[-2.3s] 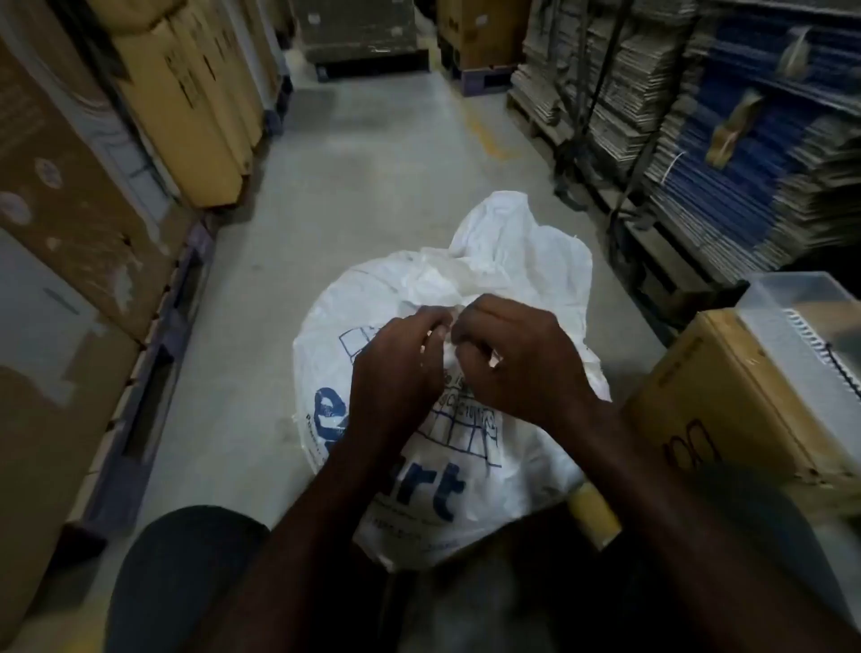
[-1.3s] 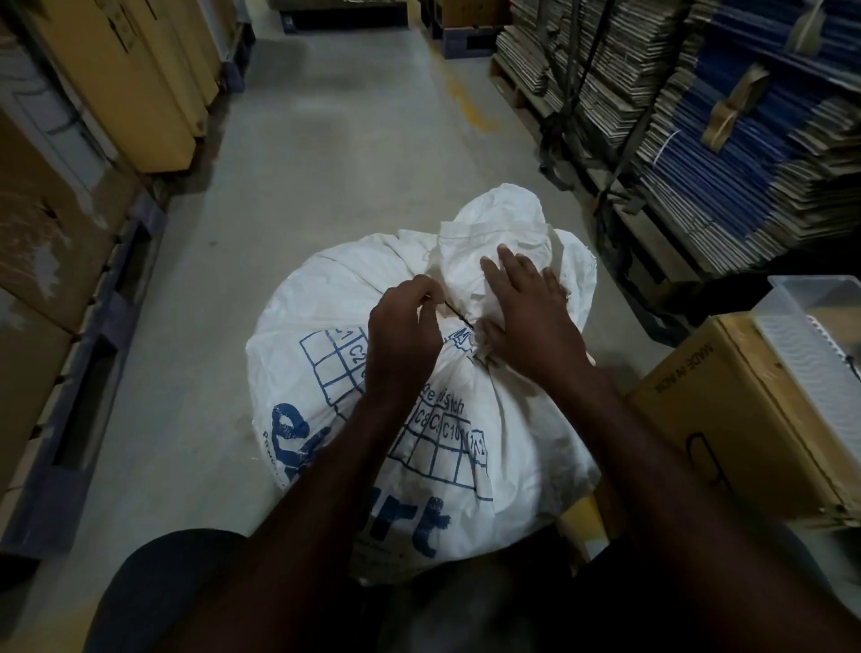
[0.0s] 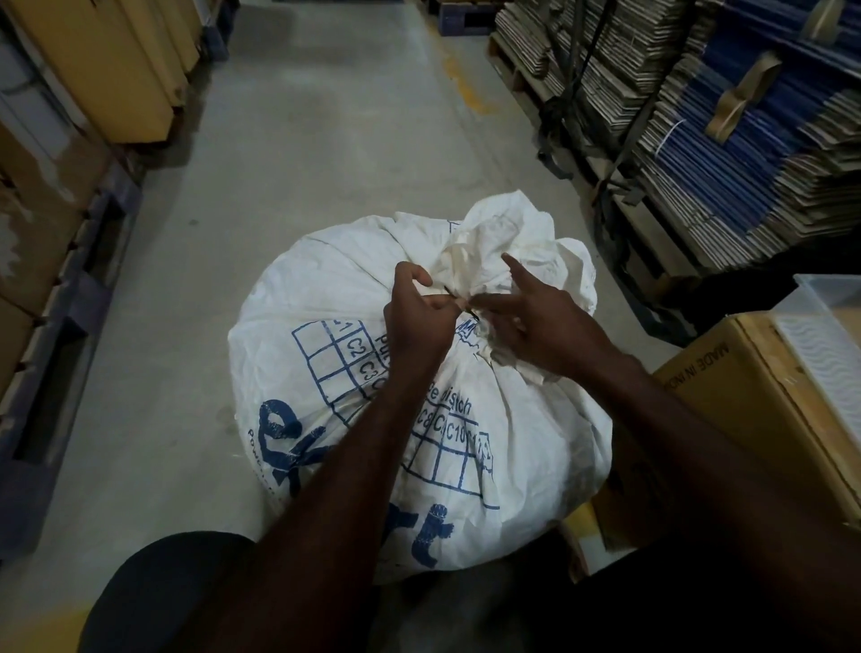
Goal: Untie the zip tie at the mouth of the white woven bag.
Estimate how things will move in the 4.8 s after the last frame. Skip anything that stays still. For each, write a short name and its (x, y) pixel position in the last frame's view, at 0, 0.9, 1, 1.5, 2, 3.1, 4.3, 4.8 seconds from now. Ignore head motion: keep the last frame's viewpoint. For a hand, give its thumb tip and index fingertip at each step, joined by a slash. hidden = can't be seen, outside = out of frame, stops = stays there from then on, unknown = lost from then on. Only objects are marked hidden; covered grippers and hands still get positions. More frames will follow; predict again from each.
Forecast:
white woven bag with blue print: (421, 390) (424, 392) (425, 392) (423, 393) (422, 391) (430, 389) (445, 419) (447, 404)
black zip tie: (465, 308) (475, 322) (475, 320) (471, 325) (466, 325) (458, 282) (747, 305) outside
left hand: (463, 299)/(427, 286) (463, 328)/(468, 326) (464, 327)/(468, 324) (461, 320)/(467, 329) (448, 314)/(457, 320) (417, 272)/(429, 281) (588, 344)/(606, 263) (655, 424)/(687, 367)
right hand: (492, 321)/(465, 300) (480, 334)/(479, 324) (482, 334)/(480, 324) (480, 338)/(475, 324) (475, 337)/(471, 328) (493, 313)/(470, 287) (732, 349)/(727, 332) outside

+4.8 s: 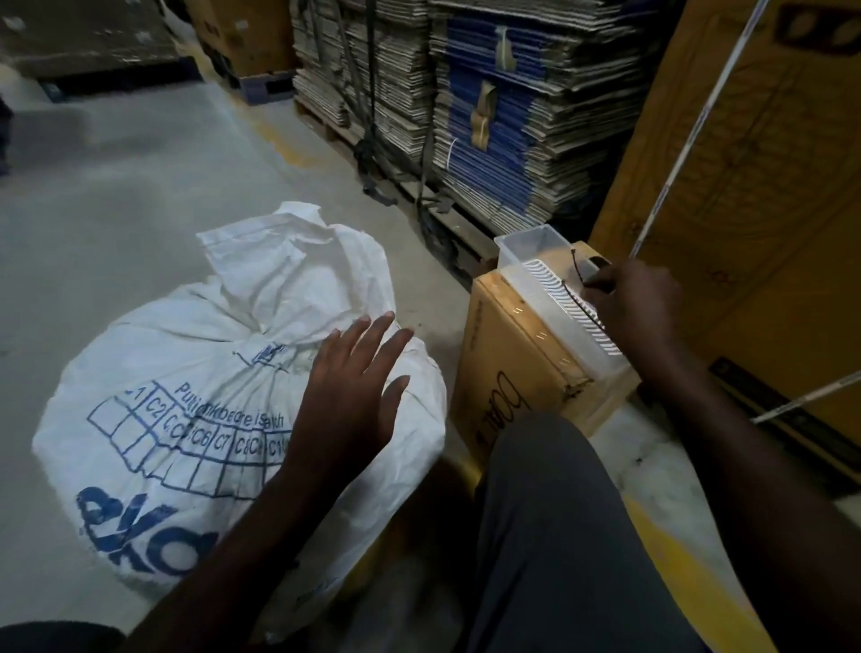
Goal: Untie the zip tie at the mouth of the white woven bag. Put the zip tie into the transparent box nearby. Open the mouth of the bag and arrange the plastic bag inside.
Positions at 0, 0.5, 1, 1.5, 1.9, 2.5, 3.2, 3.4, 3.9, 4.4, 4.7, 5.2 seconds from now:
white woven bag with blue print: (242, 411) (242, 411) (242, 411) (242, 411) (238, 423) (255, 413) (263, 405) (252, 406) (276, 397) (281, 390) (293, 386) (280, 394)
black zip tie: (579, 271) (637, 338) (600, 336) stops
left hand: (396, 373)/(399, 326) (362, 361)/(364, 318) (275, 353)/(268, 308) (212, 358)/(199, 314) (172, 348)/(160, 286) (226, 387)/(212, 338) (194, 362)/(141, 356) (208, 348)/(180, 346) (259, 388)/(180, 318) (220, 361)/(160, 307) (259, 373)/(265, 335) (222, 397)/(210, 317)
right hand: (583, 292)/(585, 286) (530, 283)/(533, 267) (342, 269)/(337, 247) (303, 270)/(304, 203) (239, 328)/(205, 294) (192, 457)/(189, 457) (226, 456)/(276, 422) (223, 394)/(262, 396) (270, 397)/(269, 307) (284, 321)/(302, 293) (293, 323)/(259, 304) (316, 297)/(292, 261)

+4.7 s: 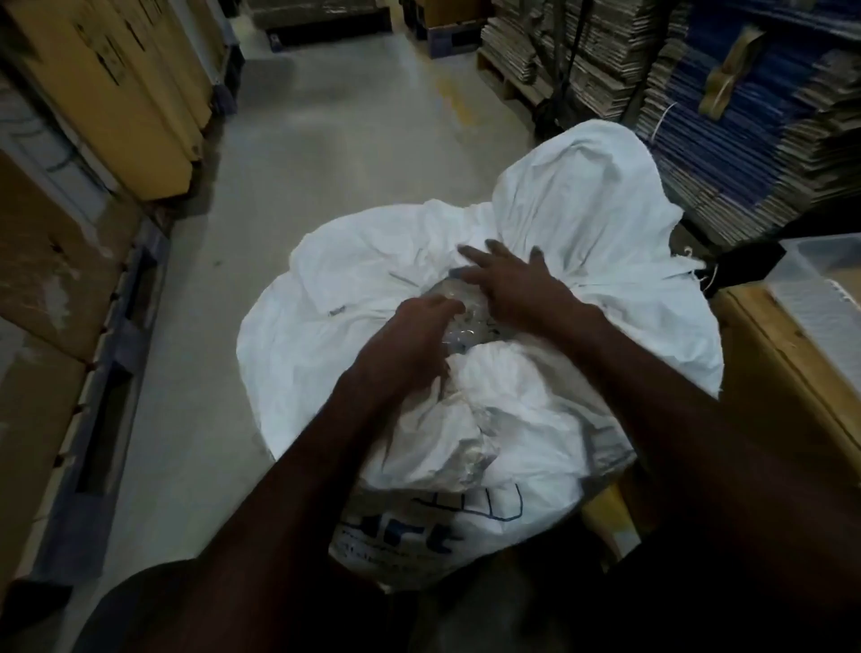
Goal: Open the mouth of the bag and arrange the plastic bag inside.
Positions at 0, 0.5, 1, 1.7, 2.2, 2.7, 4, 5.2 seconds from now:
white woven bag with blue print: (468, 364) (455, 369) (468, 375) (475, 398) (466, 412) (468, 413) (465, 410) (465, 399)
left hand: (451, 347)/(462, 307) (412, 362)/(415, 276) (371, 303)/(357, 247) (466, 510)/(459, 382) (415, 414)/(431, 336) (482, 424)/(442, 329) (438, 399)/(443, 346) (460, 396)/(439, 342)
right hand: (488, 299)/(455, 270) (518, 274)/(498, 229) (513, 397)/(510, 377) (491, 528)/(472, 392) (504, 394)/(494, 345) (525, 377)/(496, 328) (491, 405)/(473, 343) (517, 384)/(497, 341)

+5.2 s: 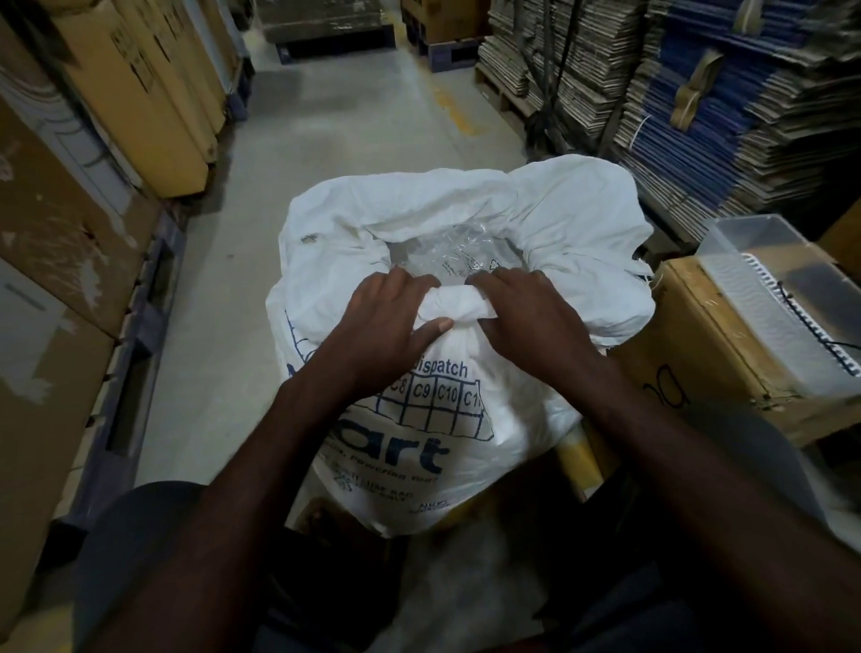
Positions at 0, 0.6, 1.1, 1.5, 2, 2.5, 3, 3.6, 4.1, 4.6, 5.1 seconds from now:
white woven bag with blue print: (451, 337) (450, 330) (442, 333) (438, 329) (430, 317) (419, 314) (397, 330) (417, 335) (429, 335) (437, 336) (441, 333)
left hand: (444, 319)/(430, 286) (441, 366)/(447, 311) (430, 354)/(435, 324) (419, 336)/(406, 300) (441, 364)/(428, 289) (377, 338)/(385, 317) (359, 366)/(371, 291) (378, 335)/(385, 305) (407, 367)/(402, 335) (406, 385)/(393, 349) (388, 382)/(404, 370)
right hand: (489, 317)/(474, 285) (478, 335)/(468, 311) (454, 351)/(449, 321) (502, 338)/(483, 304) (466, 338)/(448, 301) (492, 318)/(485, 284) (434, 299)/(420, 279) (482, 328)/(431, 297) (455, 378)/(443, 325) (457, 343)/(451, 326) (439, 386)/(430, 345)

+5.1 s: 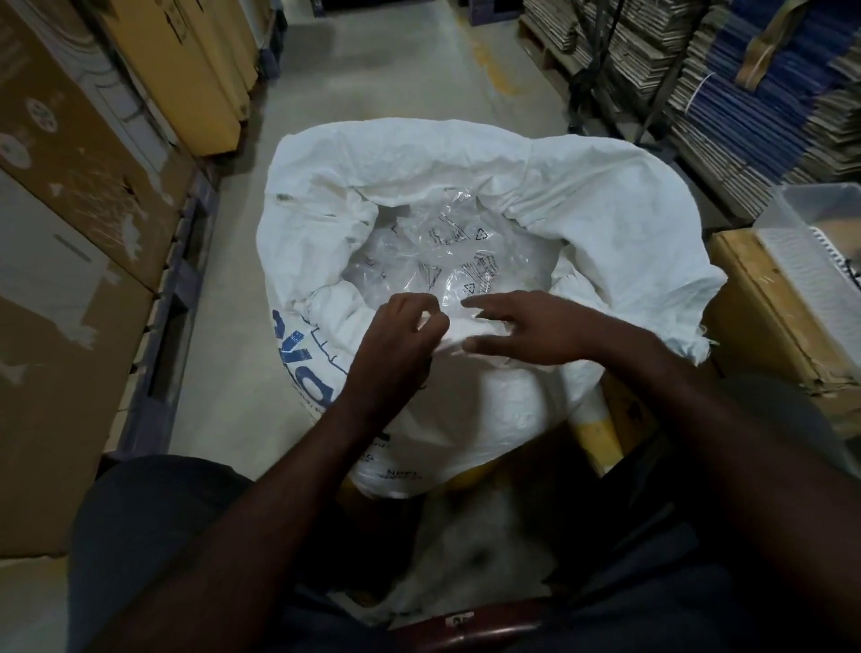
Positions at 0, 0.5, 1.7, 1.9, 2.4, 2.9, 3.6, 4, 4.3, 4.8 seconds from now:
white woven bag with blue print: (471, 296) (467, 297) (380, 307) stops
left hand: (414, 343)/(431, 332) (436, 346)/(435, 310) (271, 344)/(281, 326) (292, 354)/(309, 319) (377, 331)/(368, 302) (356, 315)/(351, 254) (383, 305)/(363, 251) (367, 344)/(365, 331) (370, 363)/(372, 339) (384, 333)/(378, 332)
right hand: (466, 349)/(459, 309) (479, 335)/(475, 311) (394, 405)/(406, 358) (388, 365)/(402, 345) (387, 379)/(386, 273) (456, 282)/(426, 267) (449, 286)/(417, 264) (420, 370)/(409, 327) (424, 331)/(391, 316) (430, 376)/(411, 251)

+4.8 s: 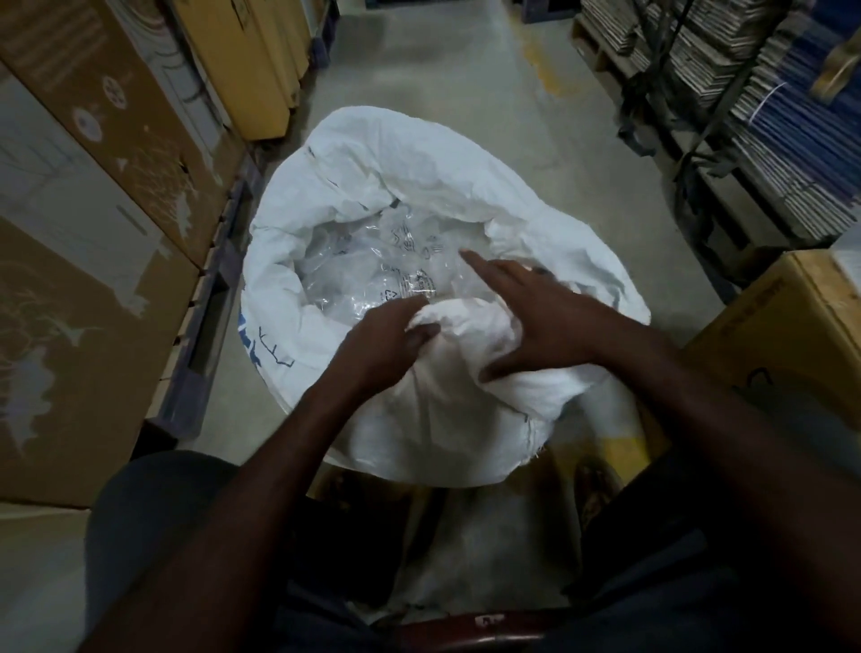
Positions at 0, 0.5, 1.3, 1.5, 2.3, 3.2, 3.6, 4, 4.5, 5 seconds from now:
white woven bag with blue print: (433, 303) (425, 280) (423, 296) (423, 297) (420, 297) (425, 297) (425, 297) (418, 297) (408, 304) (479, 244)
left hand: (435, 327)/(429, 325) (392, 293)/(378, 294) (481, 308)/(446, 280) (463, 294)/(433, 266) (453, 295)/(444, 258) (478, 345)/(500, 304) (508, 366)/(475, 339) (465, 387)/(489, 367) (446, 371)/(473, 351) (438, 245)/(448, 237)
right hand: (482, 374)/(472, 246) (568, 236)/(537, 200) (528, 278)/(501, 248) (492, 353)/(461, 249) (500, 293)/(487, 249) (511, 342)/(501, 300) (532, 324)/(508, 306) (507, 296)/(492, 281) (542, 233)/(521, 200) (688, 237)/(704, 170)

